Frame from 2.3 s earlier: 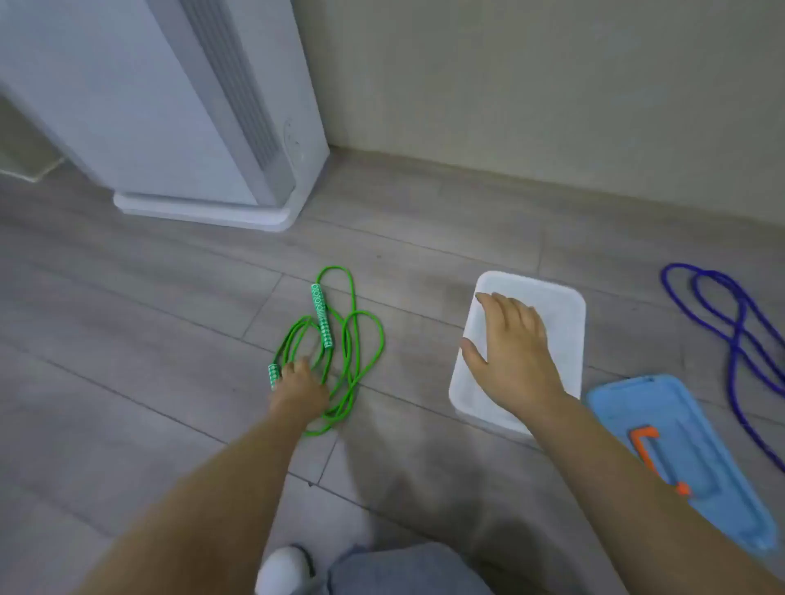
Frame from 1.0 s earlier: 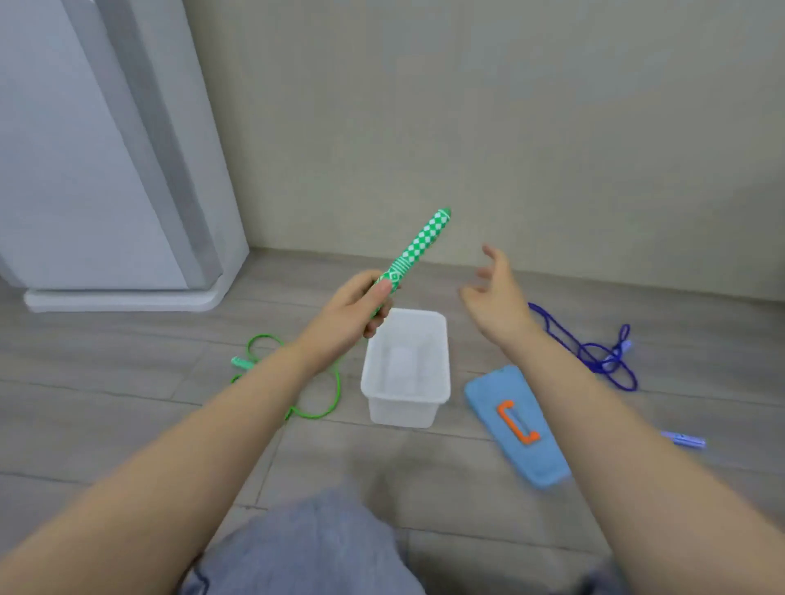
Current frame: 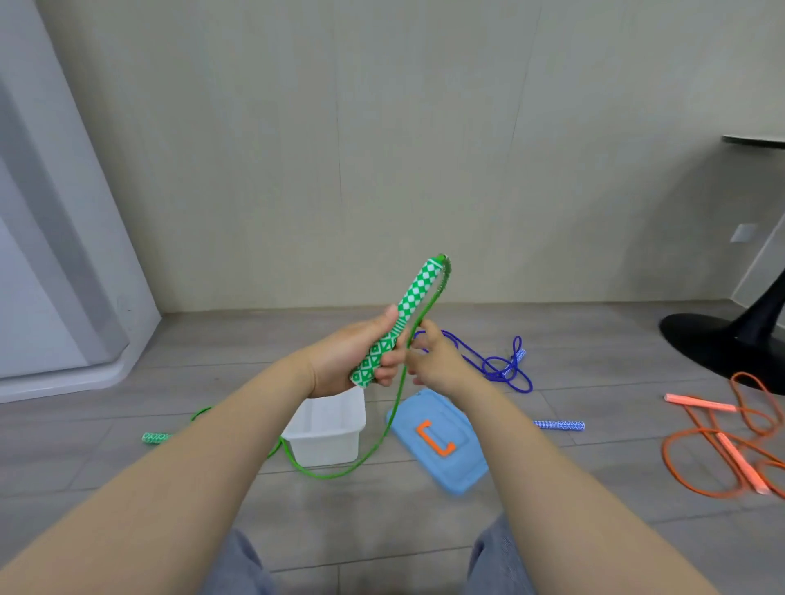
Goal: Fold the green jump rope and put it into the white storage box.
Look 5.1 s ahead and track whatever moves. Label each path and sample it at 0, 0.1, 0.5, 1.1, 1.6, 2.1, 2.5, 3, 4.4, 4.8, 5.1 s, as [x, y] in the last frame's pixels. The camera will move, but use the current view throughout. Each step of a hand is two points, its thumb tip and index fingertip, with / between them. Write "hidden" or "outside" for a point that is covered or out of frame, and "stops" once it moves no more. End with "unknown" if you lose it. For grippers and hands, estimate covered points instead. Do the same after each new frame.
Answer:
green jump rope: [399, 343] [402, 344] [387, 347] [385, 355] [370, 367] [365, 354] [354, 352] [323, 362] [392, 374] [373, 359] [372, 356]
left hand: [403, 311]/[403, 345] [405, 320]/[418, 345] [374, 297]/[372, 335] [381, 351]/[404, 349] [384, 328]/[390, 351] [361, 261]/[370, 281] [335, 253]/[345, 271] [315, 286]/[322, 300] [400, 378]/[397, 391] [370, 362]/[365, 377] [378, 356]/[371, 368]
right hand: [395, 354]/[404, 330] [399, 354]/[401, 351] [429, 311]/[432, 317] [427, 292]/[419, 299] [415, 331]/[410, 332] [357, 437]/[347, 429] [347, 442]/[340, 454] [435, 348]/[449, 347] [444, 292]/[439, 300] [438, 312]/[429, 310] [437, 310]/[432, 312]

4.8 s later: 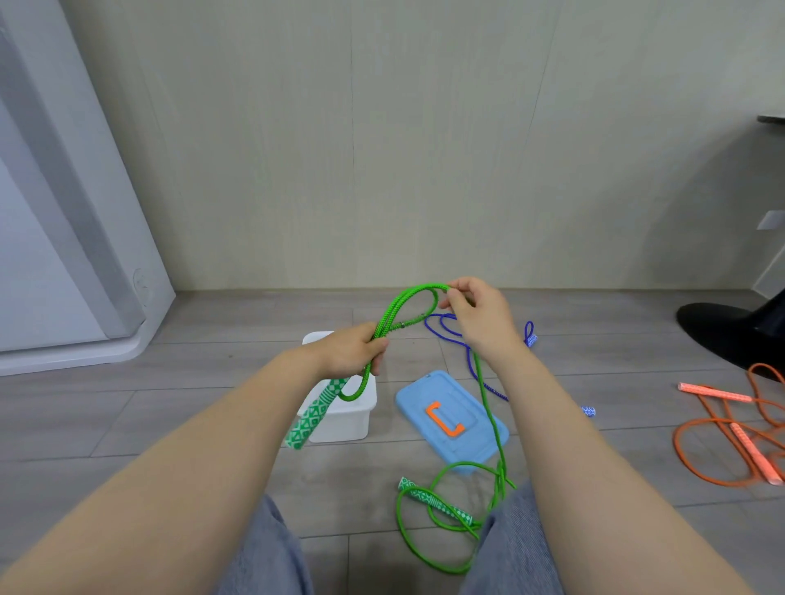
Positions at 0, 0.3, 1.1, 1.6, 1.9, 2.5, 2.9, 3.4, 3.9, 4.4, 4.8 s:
green jump rope: [386, 337] [386, 335] [398, 341] [375, 325] [324, 311] [375, 333] [391, 334] [370, 330] [380, 339] [391, 345] [381, 346]
left hand: [384, 340]/[379, 354] [392, 334]/[385, 346] [410, 326]/[414, 333] [366, 263]/[368, 279] [284, 253]/[293, 267] [377, 294]/[371, 302] [407, 322]/[394, 329] [370, 326]/[362, 333] [380, 339]/[386, 336] [410, 352]/[410, 343] [398, 319]/[396, 335]
right hand: [454, 291]/[445, 290] [454, 289]/[448, 291] [430, 291]/[426, 291] [404, 422]/[391, 418] [449, 397]/[457, 412] [435, 289]/[435, 299] [423, 285]/[415, 293] [426, 310]/[451, 330] [427, 299]/[434, 299] [423, 291]/[430, 292] [430, 297]/[428, 305]

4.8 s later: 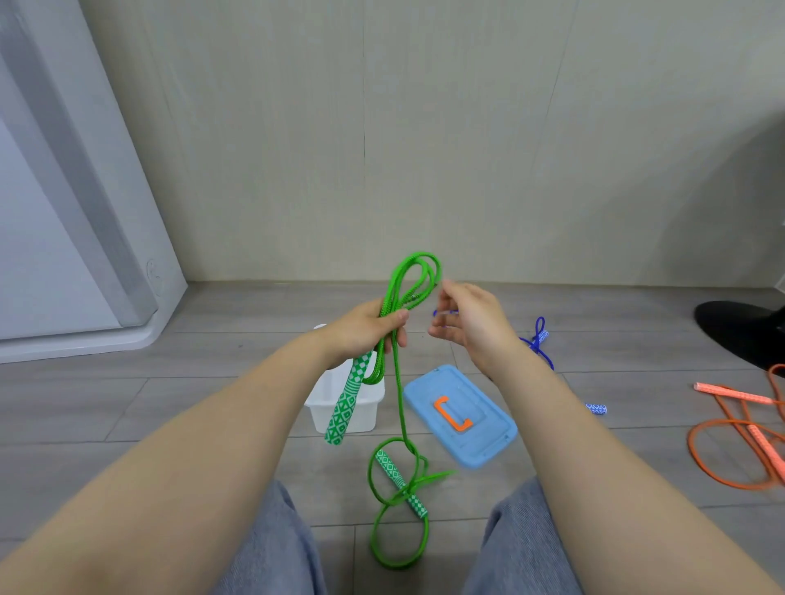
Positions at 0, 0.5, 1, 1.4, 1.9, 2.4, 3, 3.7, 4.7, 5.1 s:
green jump rope: [390, 337] [379, 317] [351, 304] [367, 327] [392, 331] [386, 329] [325, 309] [382, 301] [388, 287] [367, 299]
left hand: [407, 311]/[406, 327] [386, 256]/[390, 272] [332, 231]/[338, 249] [377, 275]/[367, 294] [410, 298]/[414, 311] [405, 298]/[391, 320] [311, 266]/[315, 276] [386, 252]/[389, 268] [397, 230]/[400, 249] [385, 258]/[379, 273]
right hand: [441, 289]/[438, 298] [390, 416]/[378, 400] [455, 430]/[463, 431] [445, 325]/[445, 340] [419, 301]/[434, 307] [422, 329]/[432, 350] [440, 345]/[448, 361] [434, 371]/[414, 367] [413, 383]/[425, 363] [435, 343]/[434, 349]

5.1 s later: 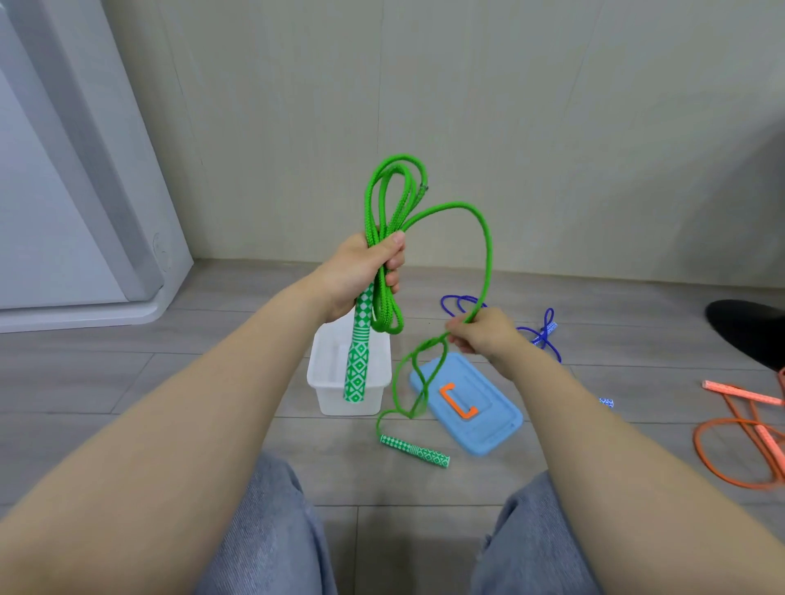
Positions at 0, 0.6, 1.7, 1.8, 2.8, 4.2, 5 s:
green jump rope: [383, 280] [389, 287] [337, 274] [346, 281] [406, 303] [395, 289] [422, 318]
left hand: [405, 237]/[398, 252] [405, 246]/[417, 276] [328, 236]/[327, 246] [344, 240]/[340, 252] [427, 299]/[418, 298] [417, 268]/[419, 277] [447, 317]/[444, 318]
right hand: [450, 328]/[448, 335] [401, 297]/[396, 310] [479, 322]/[478, 335] [477, 303]/[471, 317] [441, 291]/[444, 282] [432, 308]/[428, 311] [462, 295]/[440, 265]

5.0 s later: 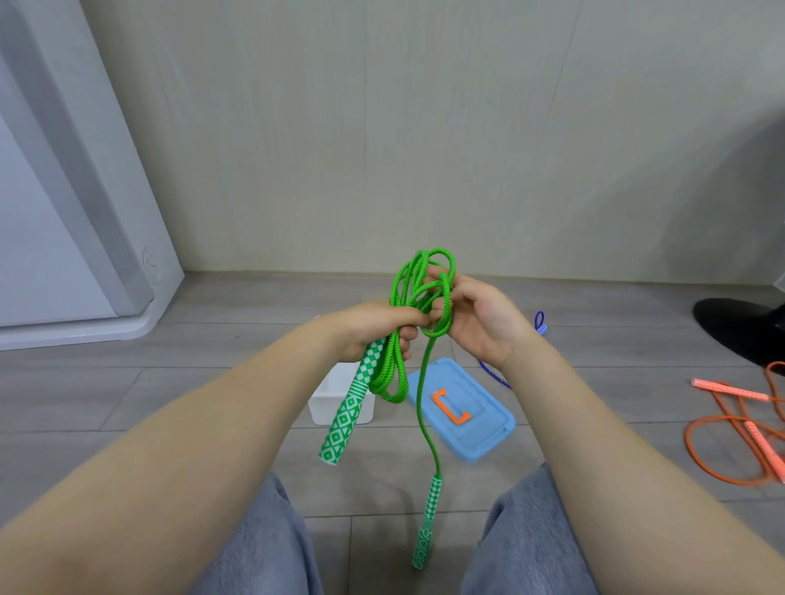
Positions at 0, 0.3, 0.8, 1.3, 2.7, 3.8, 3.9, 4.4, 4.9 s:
green jump rope: [405, 325] [391, 307] [382, 295] [366, 294] [365, 309] [364, 284] [357, 286] [385, 302] [393, 319]
left hand: [429, 323]/[426, 324] [405, 305]/[398, 308] [391, 287]/[383, 293] [371, 287]/[372, 287] [376, 313]/[368, 315] [388, 267]/[370, 275] [377, 264]/[364, 274] [411, 295]/[401, 298] [427, 328]/[413, 332]
right hand: [443, 302]/[421, 272] [435, 311]/[428, 289] [489, 292]/[488, 299] [529, 321]/[535, 325] [509, 287]/[501, 296] [413, 342]/[411, 355] [432, 335]/[424, 343] [437, 277]/[433, 278] [423, 284]/[427, 290]

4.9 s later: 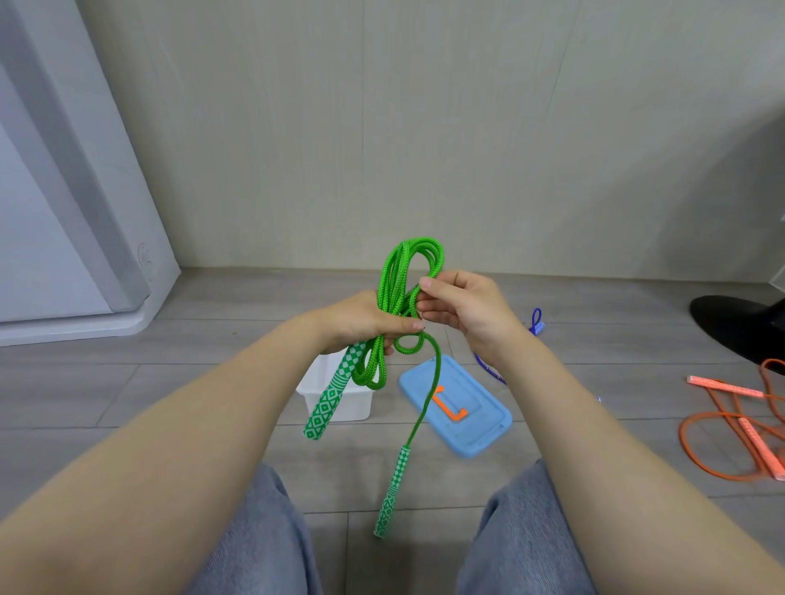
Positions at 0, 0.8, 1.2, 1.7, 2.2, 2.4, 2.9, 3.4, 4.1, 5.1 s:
green jump rope: [390, 317] [332, 279] [313, 282] [385, 307] [381, 308] [360, 296] [420, 426] [426, 310] [385, 320] [382, 297]
left hand: [424, 325]/[410, 329] [327, 249]/[333, 256] [324, 257]/[320, 270] [413, 296]/[419, 300] [412, 305]/[386, 330] [386, 280]/[368, 305] [426, 456]/[406, 445] [424, 326]/[423, 321] [378, 332]/[380, 335] [398, 272]/[400, 284]
right hand: [420, 281]/[424, 287] [418, 329]/[423, 351] [458, 328]/[468, 332] [420, 293]/[420, 290] [423, 311]/[427, 312] [432, 328]/[430, 341] [418, 326]/[443, 321] [427, 381]/[450, 421] [387, 338]/[380, 351] [397, 312]/[399, 311]

